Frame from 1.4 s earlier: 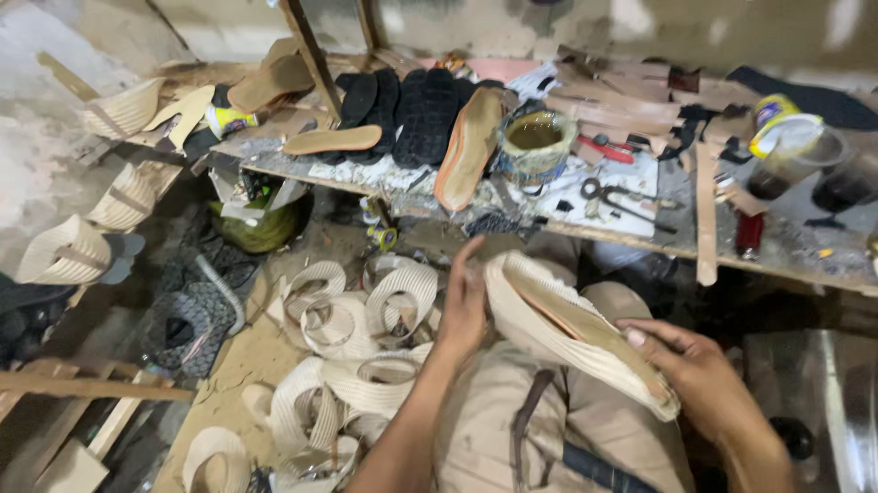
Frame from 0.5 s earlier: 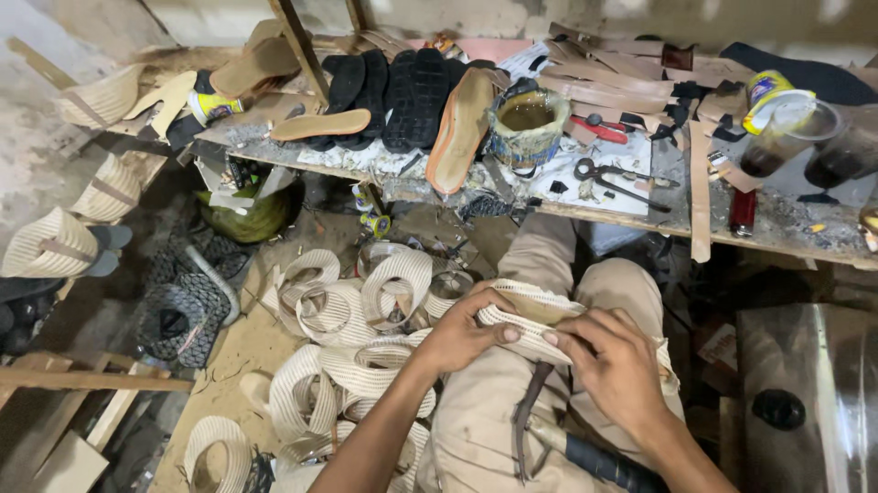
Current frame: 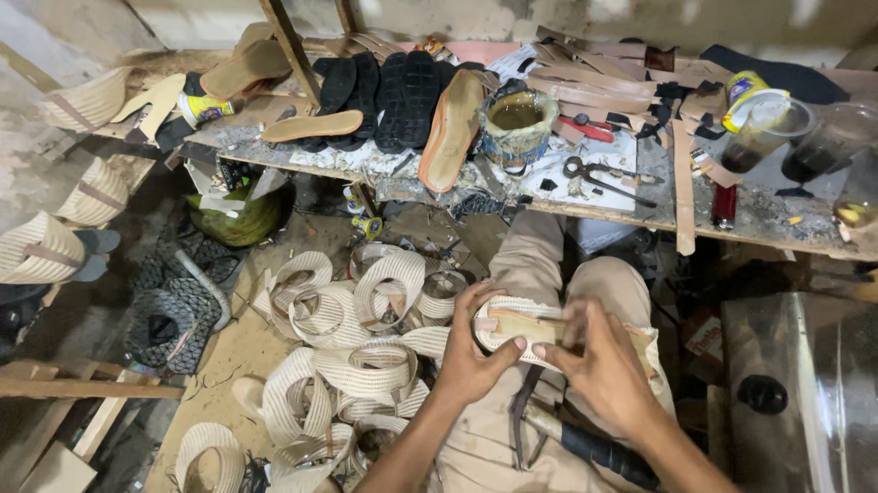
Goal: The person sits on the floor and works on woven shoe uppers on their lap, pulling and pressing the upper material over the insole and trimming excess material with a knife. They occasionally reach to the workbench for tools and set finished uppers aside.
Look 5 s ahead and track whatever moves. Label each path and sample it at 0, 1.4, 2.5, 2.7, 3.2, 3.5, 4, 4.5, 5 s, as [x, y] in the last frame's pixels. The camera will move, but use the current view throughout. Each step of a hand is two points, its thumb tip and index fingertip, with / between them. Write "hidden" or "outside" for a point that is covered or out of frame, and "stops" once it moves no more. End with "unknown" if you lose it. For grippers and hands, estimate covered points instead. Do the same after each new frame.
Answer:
cream woven shoe on a last: [551, 336] [554, 323] [553, 294] [554, 309] [529, 305] [496, 299] [491, 303] [482, 306] [526, 313]
black metal pincers: [604, 179] [604, 179] [604, 179] [591, 170] [662, 220] [537, 358] [530, 348] [540, 305] [607, 158]
left hand: [520, 342]/[487, 283] [518, 356]/[505, 302] [521, 243]/[490, 210] [518, 257]/[488, 229] [498, 258]/[457, 222] [490, 262]/[451, 209] [494, 281]/[458, 228] [454, 255]/[417, 222] [488, 250]/[459, 222]
right hand: [540, 349]/[561, 316] [554, 324]/[560, 284] [589, 266]/[573, 242] [601, 176]/[604, 153] [661, 206]/[652, 199] [520, 362]/[508, 367] [528, 334]/[515, 345] [540, 328]/[545, 303] [601, 174]/[603, 145]

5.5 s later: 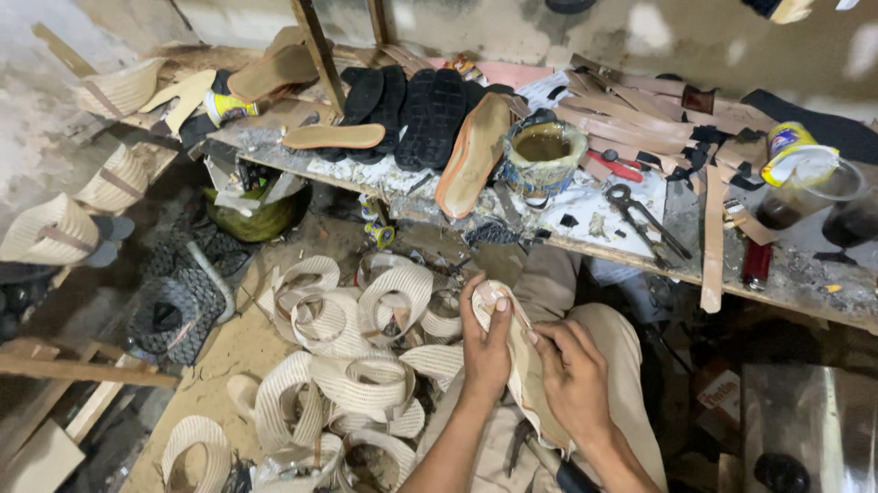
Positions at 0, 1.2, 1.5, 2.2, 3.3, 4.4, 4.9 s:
cream woven shoe on a last: [523, 363] [525, 392] [529, 400] [519, 403] [550, 379] [556, 402] [552, 431]
left hand: [502, 303]/[483, 278] [504, 329]/[481, 300] [514, 332]/[488, 302] [518, 386]/[487, 316] [521, 403]/[510, 350] [514, 300]/[536, 317] [532, 371]/[537, 355]
right hand: [537, 338]/[537, 327] [556, 402]/[545, 383] [564, 419]/[541, 388] [527, 413]/[516, 367] [541, 410]/[543, 355] [581, 381]/[577, 364] [580, 413]/[572, 397]

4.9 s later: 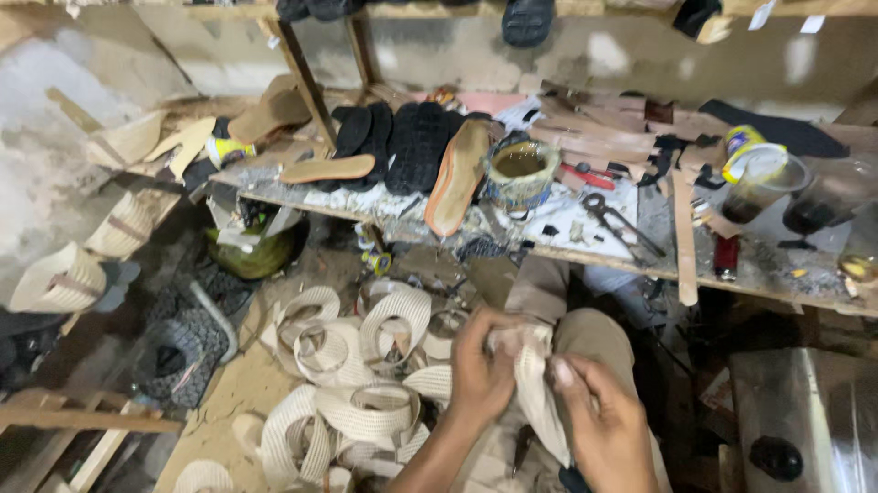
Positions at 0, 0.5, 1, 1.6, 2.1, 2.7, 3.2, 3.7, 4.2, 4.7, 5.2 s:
cream woven shoe on a last: [538, 383] outside outside [557, 470] [497, 384] [525, 335] [532, 334] [537, 336] [528, 344] [515, 328] [512, 331]
left hand: [515, 330]/[518, 316] outside/[551, 478] outside/[558, 484] outside/[571, 455] [441, 330]/[468, 342] [483, 295]/[487, 281] [489, 317]/[495, 304] [495, 327]/[500, 311] [486, 332]/[484, 307] [488, 326]/[489, 302] [488, 334]/[487, 311]
right hand: [562, 367]/[555, 356] outside outside [569, 484]/[579, 476] [500, 432]/[514, 358] [516, 335]/[524, 313] [518, 349]/[530, 305] [519, 350]/[533, 315] [507, 358]/[521, 302] [515, 346]/[504, 324] [506, 343]/[507, 336]

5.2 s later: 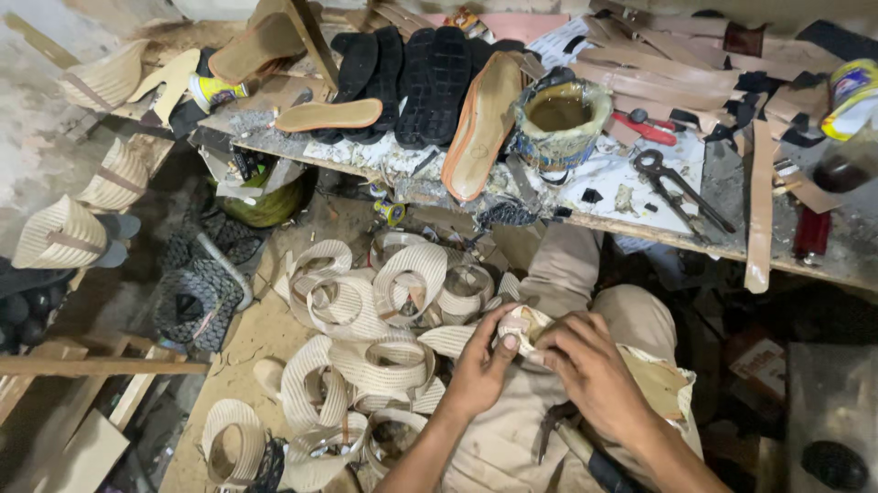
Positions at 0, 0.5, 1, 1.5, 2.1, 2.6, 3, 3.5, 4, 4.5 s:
cream woven shoe on a last: [549, 340] [554, 356] [561, 357] [574, 361] [583, 379] [595, 375] [592, 374] [573, 374] [620, 377] [628, 405]
cobbler's hammer with black grip: [590, 457] [590, 457] [590, 457] [590, 457] [590, 457] [590, 457] [590, 457] [590, 457] [605, 468] [777, 452]
left hand: [518, 339]/[516, 307] [518, 345]/[517, 314] [523, 358]/[519, 318] [524, 350]/[522, 319] [539, 371]/[530, 330] [535, 362]/[529, 326] [561, 375]/[537, 327] [540, 373]/[532, 323] [560, 389]/[540, 327] [566, 419]/[546, 354]
right hand: [542, 357]/[542, 348] [540, 359]/[547, 354] [555, 399]/[551, 387] [560, 371]/[571, 368] [591, 385]/[589, 352] [584, 391]/[587, 381] [584, 388]/[594, 381] [563, 384]/[565, 348] [605, 487]/[606, 450] outside/[697, 455]

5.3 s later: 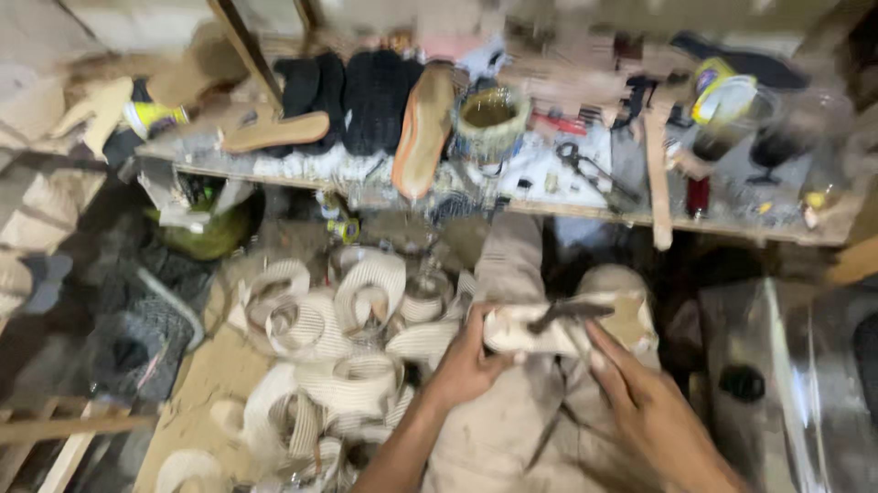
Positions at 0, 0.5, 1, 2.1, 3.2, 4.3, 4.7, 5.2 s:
cream woven shoe on a last: [569, 329] [568, 313] [543, 313] [634, 378] [553, 327] [487, 367] stops
cobbler's hammer with black grip: [583, 349] [596, 372] [517, 471] hidden hidden hidden hidden hidden
left hand: [521, 353]/[502, 305] [516, 344]/[492, 295] [490, 332]/[478, 297] [655, 338]/[620, 295] [492, 190]/[555, 217] [483, 269]/[509, 280] [486, 275]/[511, 290] [491, 276]/[513, 298]
right hand: [598, 365]/[596, 325] [609, 386]/[612, 348] [600, 357]/[597, 307] [666, 380]/[636, 358] [561, 326]/[527, 326] [513, 313]/[492, 304] [518, 324]/[491, 305] [518, 325]/[491, 304]

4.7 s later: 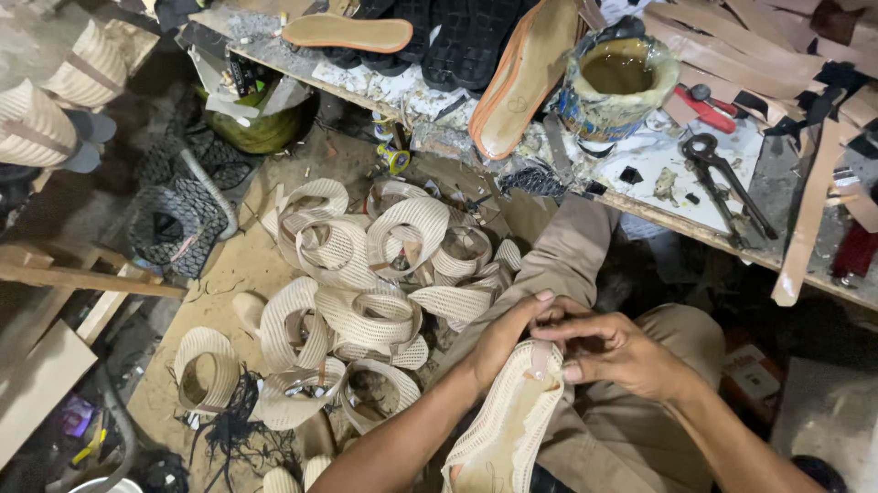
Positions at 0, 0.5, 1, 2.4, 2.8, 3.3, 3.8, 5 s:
cream woven shoe on a last: [508, 422] [510, 427] [501, 426] [622, 393] [616, 397] [625, 406] [634, 417] [679, 382]
cobbler's hammer with black grip: hidden hidden hidden [808, 470] [620, 424] [609, 423] [620, 441] [537, 466]
left hand: [540, 294]/[565, 320] [546, 301]/[567, 339] [529, 287]/[533, 320] [562, 403]/[556, 333] [562, 411]/[556, 338] [556, 421]/[560, 354] [568, 435]/[573, 349] [678, 431]/[651, 327]
right hand: [564, 376]/[534, 335] [565, 384]/[537, 339] [541, 360]/[533, 321] [718, 462]/[766, 422] [638, 439]/[643, 413] [636, 424]/[643, 395] [633, 448]/[623, 420] [599, 470]/[620, 409]

